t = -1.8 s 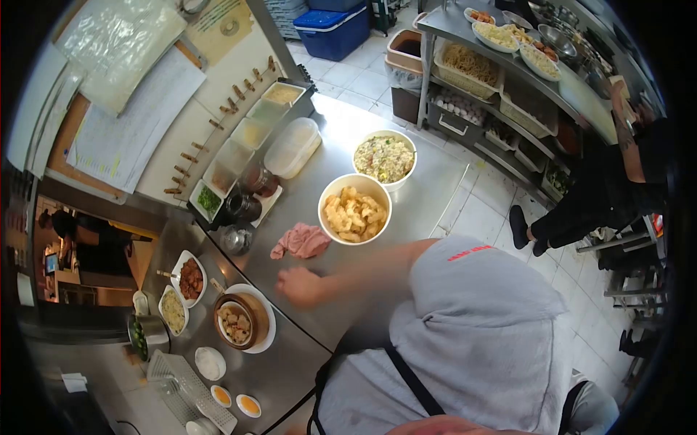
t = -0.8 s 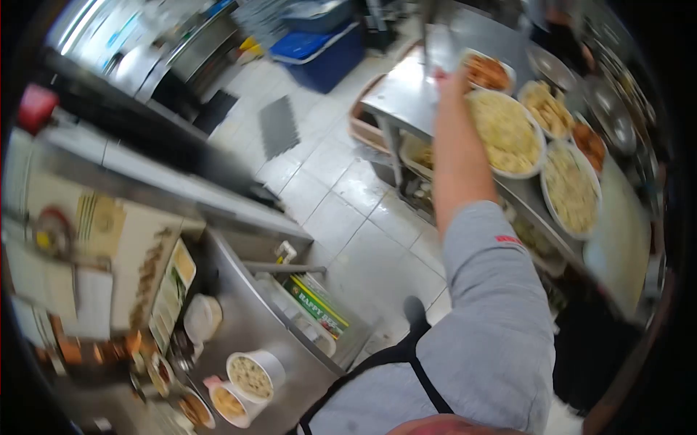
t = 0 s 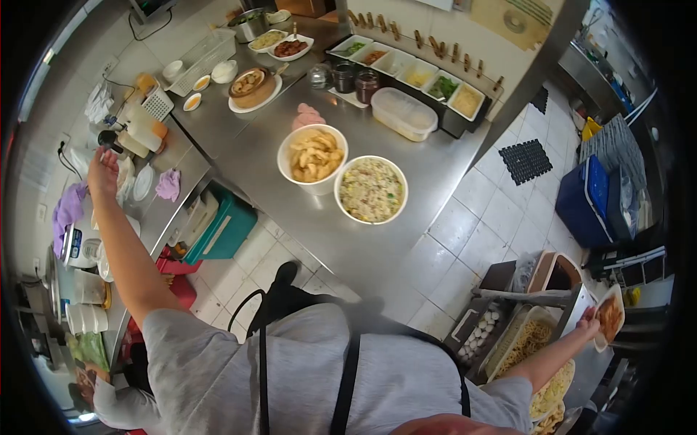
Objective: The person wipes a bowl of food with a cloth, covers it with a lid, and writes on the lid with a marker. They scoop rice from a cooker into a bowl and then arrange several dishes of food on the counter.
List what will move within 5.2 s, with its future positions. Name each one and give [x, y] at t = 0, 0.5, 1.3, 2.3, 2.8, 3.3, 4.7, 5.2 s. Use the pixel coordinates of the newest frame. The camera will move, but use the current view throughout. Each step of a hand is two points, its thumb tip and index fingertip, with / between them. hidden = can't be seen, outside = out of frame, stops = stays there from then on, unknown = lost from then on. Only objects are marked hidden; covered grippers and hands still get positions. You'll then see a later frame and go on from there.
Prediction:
white square dish of fried rolls: [609, 316] [403, 62] [245, 63] [259, 56] [263, 55] [263, 55] [278, 72] [279, 73]
small empty white bowl: hidden hidden [192, 69] [192, 69] [189, 69] [205, 86] stops
bamboo steamer of meat on a white plate: [253, 87] [253, 87] [237, 113] stops
left hand: [99, 149]/[103, 147] [195, 116]/[199, 114] [219, 130]/[216, 122] [199, 82]/[197, 81] [190, 78]/[189, 78] [203, 89]/[205, 87] [254, 71]/[263, 67] [255, 71]/[264, 66]
right hand: [596, 311]/[595, 307] [458, 127]/[452, 128] [259, 75]/[259, 75] [265, 69]/[267, 70] [267, 59]/[272, 67] [264, 50]/[272, 52] [293, 62]/[297, 64] [296, 61]/[300, 61]

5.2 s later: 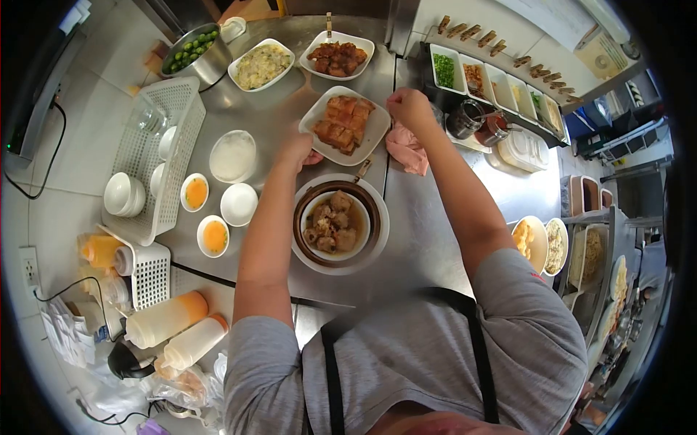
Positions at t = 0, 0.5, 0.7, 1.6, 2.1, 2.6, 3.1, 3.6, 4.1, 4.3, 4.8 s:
white square dish of fried rolls: [344, 125] [345, 125] [345, 124] [347, 124] [351, 124] [349, 118] [404, 122] [323, 106] [300, 113] stops
pink cloth: [406, 149] [406, 149] [409, 147] [401, 135] [401, 146] [387, 158] [411, 162] [434, 167] [431, 198] stops
left hand: [311, 139]/[313, 122] [311, 137]/[312, 122] [311, 136]/[313, 122] [308, 99]/[303, 106] [314, 102]/[312, 106] [315, 126]/[317, 117] [351, 124]/[360, 111] [292, 124]/[292, 119] [279, 134]/[265, 130] [444, 219]/[436, 200] [508, 267]/[506, 261]
right hand: [388, 106]/[388, 103] [397, 127]/[391, 123] [399, 113]/[393, 109] [379, 86]/[378, 85] [386, 101]/[390, 102] [399, 145]/[398, 133] [423, 87]/[410, 82] [427, 168]/[423, 156] [474, 203]/[470, 181] [582, 205]/[585, 190] [559, 253]/[555, 242]

